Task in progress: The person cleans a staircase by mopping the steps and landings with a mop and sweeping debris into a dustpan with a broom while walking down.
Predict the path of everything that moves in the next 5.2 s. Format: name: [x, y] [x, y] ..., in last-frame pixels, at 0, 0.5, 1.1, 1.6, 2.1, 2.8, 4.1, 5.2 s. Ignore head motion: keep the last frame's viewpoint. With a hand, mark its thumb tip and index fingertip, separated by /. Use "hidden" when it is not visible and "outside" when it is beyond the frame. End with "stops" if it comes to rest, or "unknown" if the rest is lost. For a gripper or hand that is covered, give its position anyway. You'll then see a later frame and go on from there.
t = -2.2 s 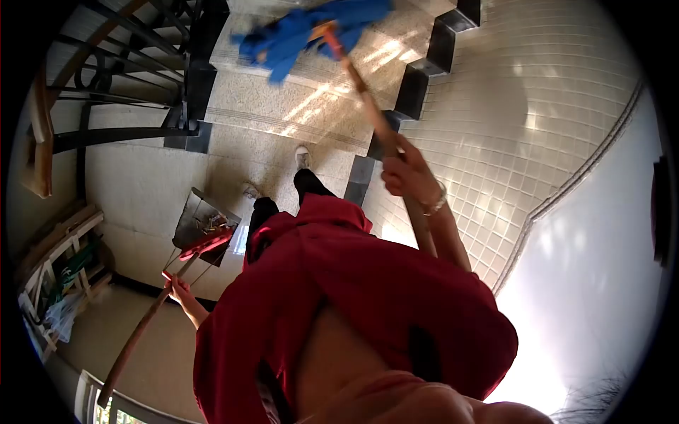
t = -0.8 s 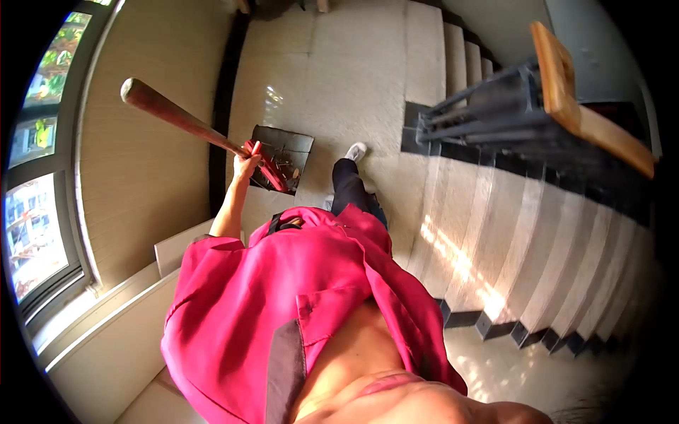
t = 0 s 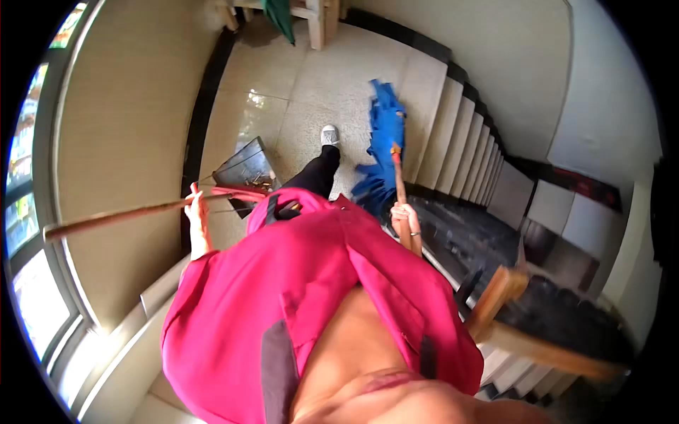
blue cloth mop with wooden handle: [393, 151] [391, 53] [284, 78] [300, 84] [300, 84] [300, 84] [300, 84] [293, 76]
red broom with wooden handle: [175, 205] [167, 231] [164, 252] [159, 180] [138, 149] [199, 58] [194, 73] [184, 277]
gray metal long-handled dustpan: [247, 174] [226, 149] [202, 186] [179, 227] [160, 189] [150, 132] [154, 128] [172, 211]
left hand: [201, 194]/[197, 197] [188, 205]/[186, 211] [183, 218]/[184, 223] [170, 195]/[168, 200] [172, 175]/[163, 176] [152, 148]/[153, 147] [158, 135]/[157, 135] [183, 248]/[186, 251]
right hand: [398, 208]/[399, 210] [411, 116]/[417, 120] [340, 95]/[344, 93] [129, 223]/[117, 234] [135, 116]/[133, 120] [210, 57]/[208, 52] [200, 74]/[202, 71] [237, 70]/[242, 63]

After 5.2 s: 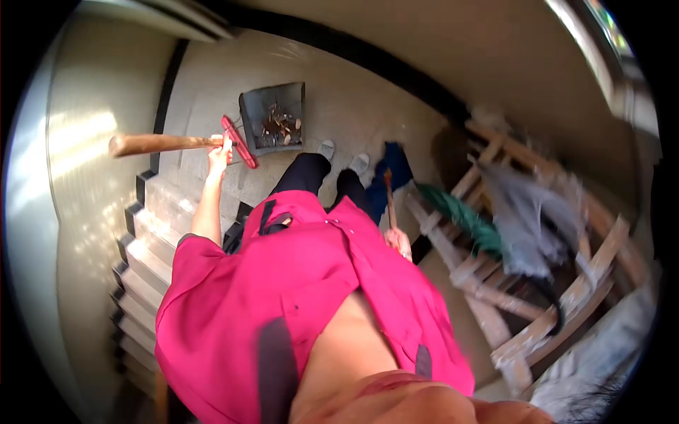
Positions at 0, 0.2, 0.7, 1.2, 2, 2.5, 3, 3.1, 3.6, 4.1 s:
blue cloth mop with wooden handle: [388, 176] [412, 164] [413, 117] [267, 59] [227, 36] [186, 55] [179, 156] [188, 159] [221, 122] [205, 127]
red broom with wooden handle: [196, 142] [176, 167] [191, 242] [213, 267] [205, 287] [232, 282] [249, 284] [256, 284] [319, 303] [371, 291]
gray metal long-handled dustpan: [274, 118] [235, 134] [229, 208] [226, 209] [190, 190] [193, 216] [209, 218] [213, 218] [243, 233] [308, 255]
left hand: [230, 139]/[226, 142] [203, 159]/[203, 166] [207, 232]/[208, 237] [222, 247]/[226, 251] [202, 253]/[207, 256] [219, 257]/[224, 257] [236, 261]/[241, 260] [242, 261]/[247, 259] [295, 274]/[297, 274] [343, 273]/[349, 271]
right hand: [392, 226]/[395, 235] [408, 214]/[410, 220] [401, 198]/[406, 200] [264, 98]/[271, 104] [191, 54]/[190, 50] [121, 103]/[118, 101] [131, 180]/[132, 177] [131, 181]/[133, 179] [157, 137]/[156, 135] [169, 178]/[167, 173]

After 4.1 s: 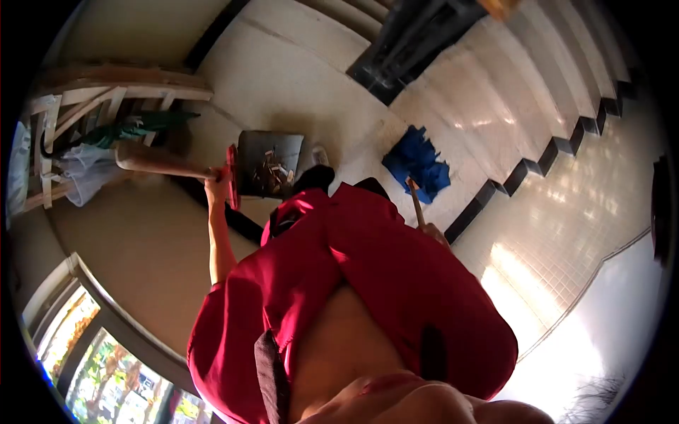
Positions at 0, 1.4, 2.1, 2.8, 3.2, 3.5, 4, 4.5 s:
blue cloth mop with wooden handle: [414, 178] [386, 27] outside [421, 16] [439, 24] [441, 25] [441, 30] [453, 52]
red broom with wooden handle: [193, 171] outside outside outside outside outside outside outside
gray metal long-handled dustpan: [268, 164] outside outside outside outside outside outside outside
left hand: [228, 172]/[223, 171] outside outside outside outside outside outside outside
right hand: [415, 225]/[416, 229] [391, 61]/[394, 61] outside [404, 15]/[404, 16] [417, 19]/[418, 19] [419, 18]/[419, 19] [418, 16]/[417, 16] [425, 30]/[424, 31]

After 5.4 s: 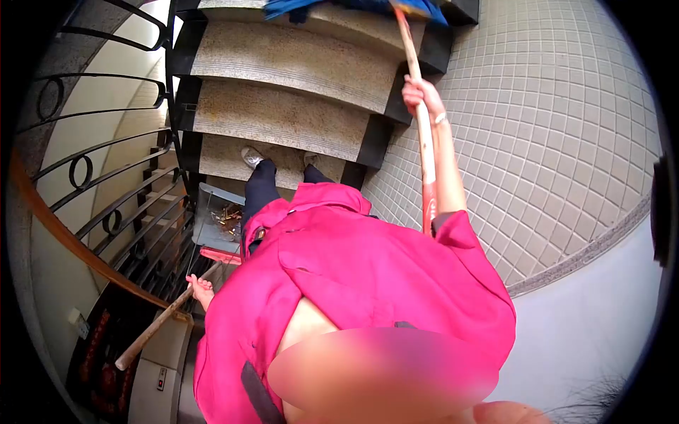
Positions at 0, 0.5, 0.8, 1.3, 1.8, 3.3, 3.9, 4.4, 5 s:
blue cloth mop with wooden handle: [395, 7] [308, 106] [192, 100] [147, 126] [196, 121] [190, 207] [277, 203] [286, 225] [223, 218]
red broom with wooden handle: [180, 300] [175, 303] [185, 309] [188, 311] [187, 295] [231, 317] [214, 309] [213, 303] [233, 303]
gray metal long-handled dustpan: [221, 219] [204, 219] [197, 224] [196, 236] [211, 226] [238, 261] [234, 254] [230, 249] [233, 258]
left hand: [192, 273]/[194, 279] [183, 276]/[184, 282] [188, 282]/[190, 286] [189, 289]/[192, 291] [193, 276]/[198, 280] [234, 298]/[235, 300] [220, 292]/[221, 295] [217, 289]/[218, 291] [233, 286]/[232, 288]
right hand: [409, 82]/[409, 84] [338, 161]/[345, 166] [231, 143]/[238, 143] [194, 162]/[197, 155] [242, 167]/[244, 161] [224, 221]/[225, 220] [297, 243]/[299, 241] [302, 250]/[306, 253] [252, 234]/[253, 233]

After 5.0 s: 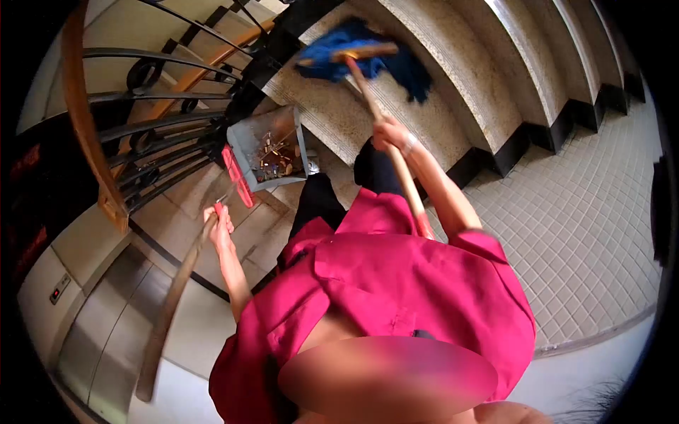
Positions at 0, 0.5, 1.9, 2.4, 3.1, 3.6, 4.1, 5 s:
blue cloth mop with wooden handle: [351, 56] [345, 48] [525, 148] [426, 187] [346, 142] [333, 76] [340, 58] [416, 175]
red broom with wooden handle: [198, 243] [161, 210] [258, 140] [272, 174] [236, 288] [246, 307] [232, 314] [213, 296]
gray metal long-handled dustpan: [269, 149] [253, 169] [362, 142] [369, 169] [263, 212] [271, 234] [279, 224] [249, 216]
left hand: [223, 205]/[216, 210] [196, 194]/[191, 198] [302, 143]/[292, 142] [316, 167]/[309, 168] [247, 258]/[244, 263] [256, 280]/[256, 283] [246, 290]/[247, 292] [220, 272]/[220, 275]
right hand: [373, 129]/[374, 128] [357, 139]/[360, 137] [473, 206]/[473, 202] [411, 248]/[409, 246] [384, 192]/[390, 193] [376, 129]/[382, 132] [362, 120]/[369, 121] [417, 220]/[419, 223]

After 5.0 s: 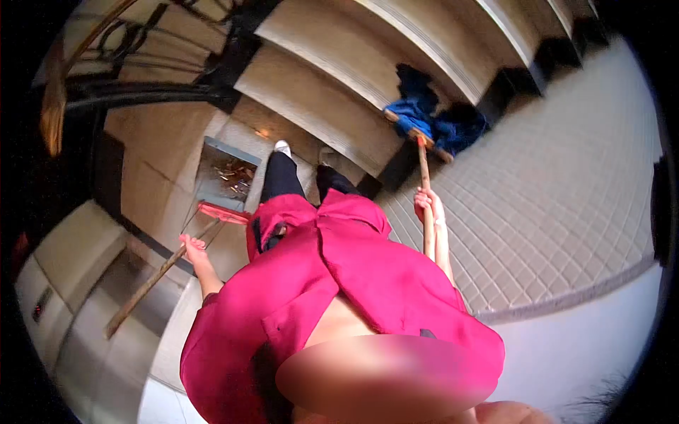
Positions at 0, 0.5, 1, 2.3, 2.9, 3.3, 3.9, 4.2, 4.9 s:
blue cloth mop with wooden handle: [422, 130] [319, 56] [246, 75] [343, 180] [226, 120] [134, 79] [118, 99] [114, 99] [75, 186]
red broom with wooden handle: [172, 260] [200, 276] [152, 283] [159, 242] [180, 282] [136, 265] [137, 293] [130, 303] [116, 295]
gray metal long-handled dustpan: [228, 176] [253, 209] [222, 193] [210, 178] [187, 214] [155, 190] [147, 195] [129, 222] [111, 253]
left hand: [184, 234]/[185, 238] [218, 253]/[218, 257] [170, 254]/[175, 264] [181, 217]/[179, 222] [182, 260]/[182, 264] [145, 238]/[146, 242] [142, 269]/[143, 273] [131, 281]/[132, 284] [115, 280]/[117, 282]
right hand: [424, 189]/[425, 193] [347, 115]/[355, 118] [264, 130]/[268, 130] [371, 200]/[373, 206] [271, 149]/[274, 151] [179, 103]/[182, 103] [169, 105]/[170, 106] [144, 120]/[146, 121] [64, 183]/[64, 187]

